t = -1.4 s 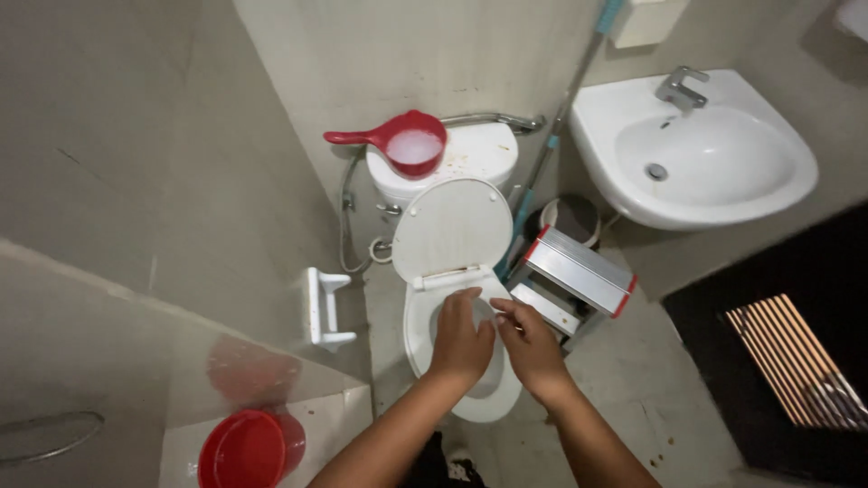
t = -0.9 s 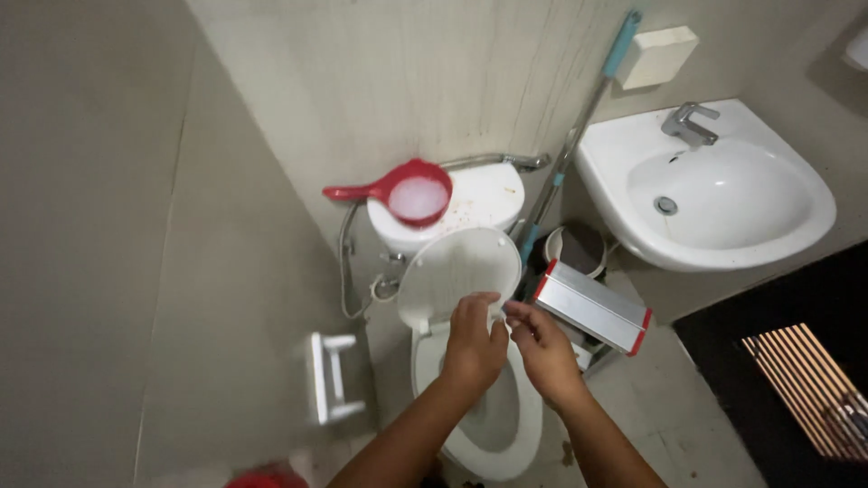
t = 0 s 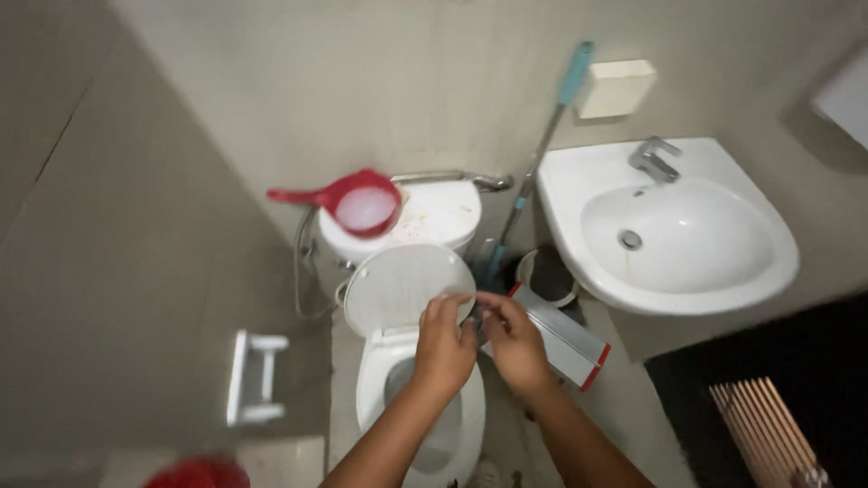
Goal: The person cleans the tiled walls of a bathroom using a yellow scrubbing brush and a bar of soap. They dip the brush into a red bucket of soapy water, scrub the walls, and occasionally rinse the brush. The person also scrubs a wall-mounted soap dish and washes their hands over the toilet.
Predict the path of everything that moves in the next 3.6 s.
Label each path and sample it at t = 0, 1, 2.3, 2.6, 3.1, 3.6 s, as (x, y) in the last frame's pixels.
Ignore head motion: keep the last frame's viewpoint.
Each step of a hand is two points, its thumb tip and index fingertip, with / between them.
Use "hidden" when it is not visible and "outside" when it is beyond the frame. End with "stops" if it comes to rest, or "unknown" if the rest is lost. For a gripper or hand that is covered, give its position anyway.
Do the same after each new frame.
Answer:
chrome bidet sprayer with hose: (490, 182) (490, 182) (490, 182) (490, 182) (483, 206) (487, 174)
left hand: (469, 323)/(465, 297) (381, 396)/(368, 370) (507, 219)/(499, 200) (491, 219)/(483, 202) (487, 219)/(479, 204) (478, 215)/(466, 204)
right hand: (487, 316)/(480, 299) (396, 376)/(383, 363) (514, 212)/(513, 210) (496, 215)/(500, 217) (491, 223)/(485, 225) (496, 199)/(494, 203)

